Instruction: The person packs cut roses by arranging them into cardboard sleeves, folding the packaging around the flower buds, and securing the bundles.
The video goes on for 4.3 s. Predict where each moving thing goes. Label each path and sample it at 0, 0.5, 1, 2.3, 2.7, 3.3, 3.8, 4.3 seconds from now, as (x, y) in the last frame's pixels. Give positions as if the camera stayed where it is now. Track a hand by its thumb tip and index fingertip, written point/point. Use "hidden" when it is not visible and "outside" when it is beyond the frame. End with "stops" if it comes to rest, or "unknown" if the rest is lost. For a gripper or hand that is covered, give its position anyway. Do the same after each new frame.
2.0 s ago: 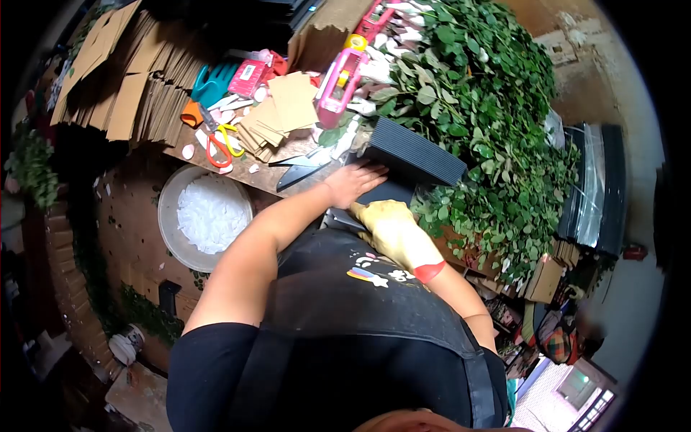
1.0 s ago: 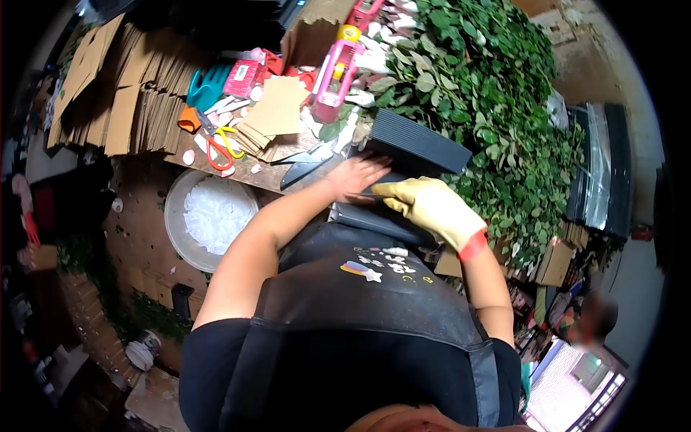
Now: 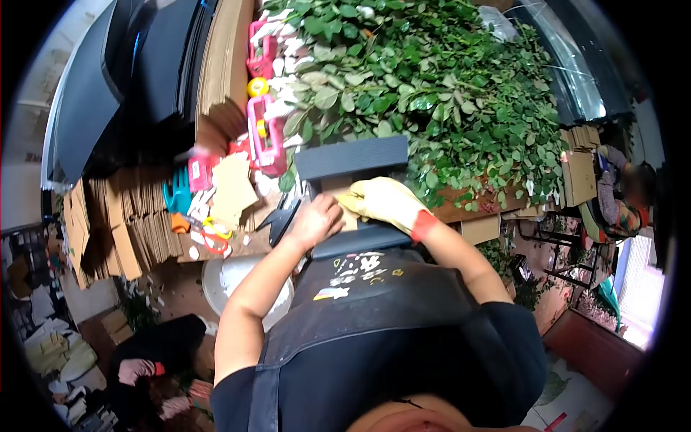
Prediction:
small brown cardboard piece: (348, 212) (345, 198) (342, 201) (351, 195) (351, 195) (351, 195) (351, 195) hidden
leafy rose stem: hidden (383, 68) (386, 92) (421, 215) (421, 215) hidden hidden hidden
leafy rose stem: hidden hidden hidden hidden (390, 77) (423, 201) hidden hidden
leafy rose stem: hidden hidden hidden hidden hidden hidden (401, 133) (417, 187)
left hand: (340, 224)/(337, 212) (342, 227)/(339, 209) (341, 227)/(337, 210) (343, 231)/(341, 218) (347, 231)/(341, 215) (343, 233)/(340, 190) (336, 221)/(343, 209) (342, 216)/(333, 183)
right hand: (348, 196)/(358, 192) (403, 72)/(398, 69) (416, 101)/(405, 92) (449, 180)/(442, 171) (431, 91)/(419, 70) (462, 202)/(443, 193) (423, 143)/(415, 136) (427, 184)/(425, 179)

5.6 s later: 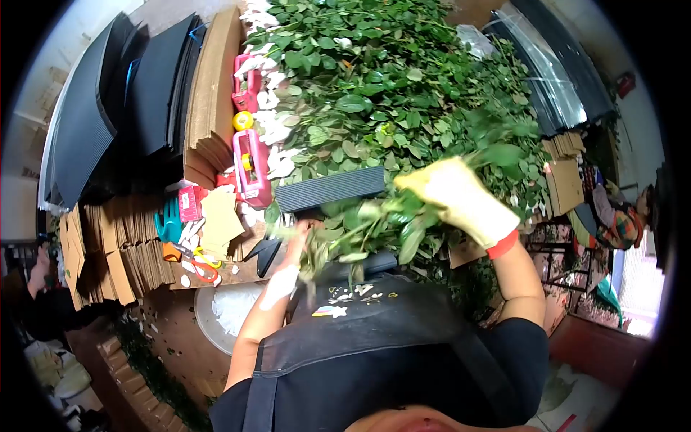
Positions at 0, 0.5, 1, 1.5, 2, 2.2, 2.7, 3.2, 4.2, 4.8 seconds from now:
leafy rose stem: hidden hidden (347, 90) (352, 96) (351, 85) (353, 99) (377, 99) (398, 201) hidden hidden
left hand: (323, 238)/(323, 223) (328, 236)/(317, 216) (327, 236)/(314, 218) (327, 236)/(314, 218) (326, 235)/(315, 217) (327, 231)/(315, 215) (326, 233)/(313, 215) (327, 236)/(316, 216) (314, 221)/(307, 224) (311, 219)/(307, 222)
right hand: (422, 188)/(400, 179) (420, 213)/(411, 210) (363, 98)/(361, 96) (375, 110)/(365, 103) (371, 94)/(367, 84) (371, 101)/(356, 89) (438, 96)/(427, 88) (427, 202)/(414, 194) (338, 218)/(341, 207) (337, 220)/(341, 206)

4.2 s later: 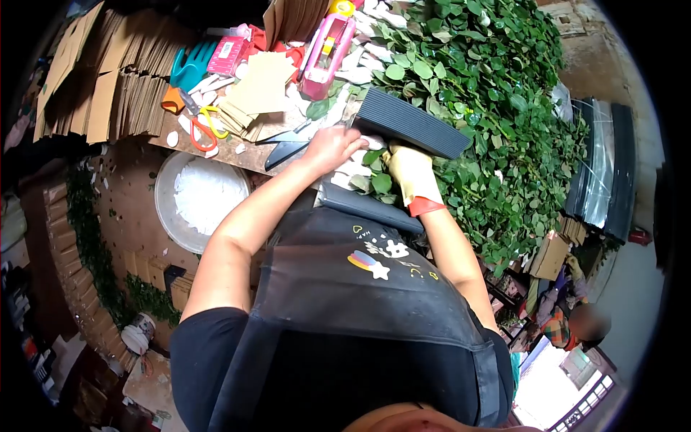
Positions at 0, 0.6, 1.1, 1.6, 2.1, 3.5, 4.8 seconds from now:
white foam bud nets: (354, 160) (348, 161) (345, 163) (304, 173) (308, 191) (217, 196) hidden
left hand: (365, 143)/(352, 142) (359, 139)/(348, 140) (347, 150)/(330, 146) (323, 154)/(311, 155) (336, 162)/(328, 172) (221, 194)/(214, 195) (355, 177)/(348, 153)
right hand: (384, 154)/(391, 146) (381, 156)/(390, 145) (376, 166)/(389, 153) (377, 176)/(391, 159) (375, 171)/(387, 156) (368, 189)/(365, 187) (381, 167)/(383, 165)

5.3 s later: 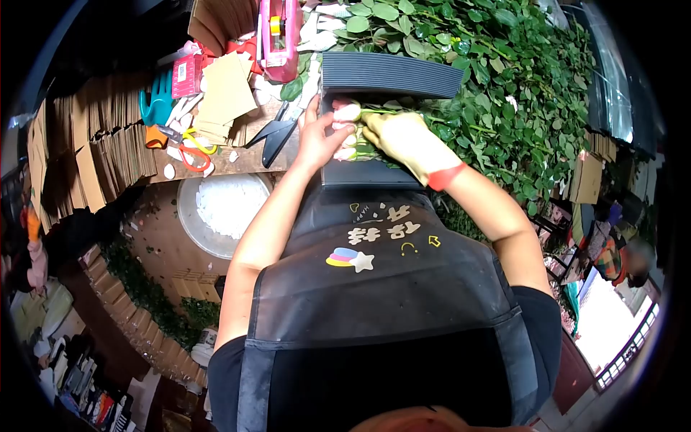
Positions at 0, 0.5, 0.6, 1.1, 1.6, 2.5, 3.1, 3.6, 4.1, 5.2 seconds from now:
black corrugated sheet: hidden hidden hidden hidden hidden hidden outside outside outside (388, 69)
left hand: (353, 133)/(345, 116) (350, 134)/(346, 119) (350, 133)/(344, 117) (353, 118)/(342, 98) (351, 122)/(343, 109) (343, 126)/(320, 111) (306, 104)/(298, 98) (155, 20)/outside (365, 160)/(366, 128) (373, 148)/(380, 108)
right hand: (367, 129)/(375, 126) (372, 129)/(373, 115) (371, 125)/(374, 110) (375, 125)/(380, 123) (352, 107)/(351, 102) (360, 155)/(364, 155) (358, 149)/(354, 138) (360, 166)/(347, 144) (413, 107)/(408, 104) (387, 157)/(379, 153)

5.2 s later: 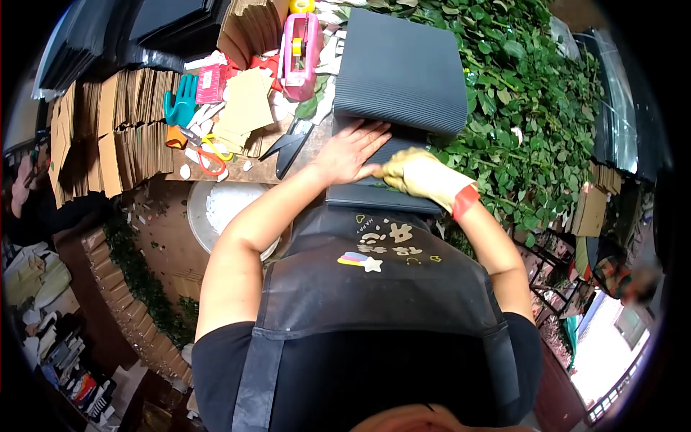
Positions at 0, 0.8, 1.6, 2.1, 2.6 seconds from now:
small brown cardboard piece: (247, 102) (245, 99) (364, 149) stops
left hand: (378, 171)/(388, 133) (378, 160)/(389, 133) (346, 167)/(352, 135) (356, 160)/(361, 154) (361, 161)/(368, 152)
right hand: (390, 180)/(383, 176) (263, 110)/(250, 96) (382, 152)/(385, 162) (438, 123)/(424, 103) (463, 97)/(455, 91)

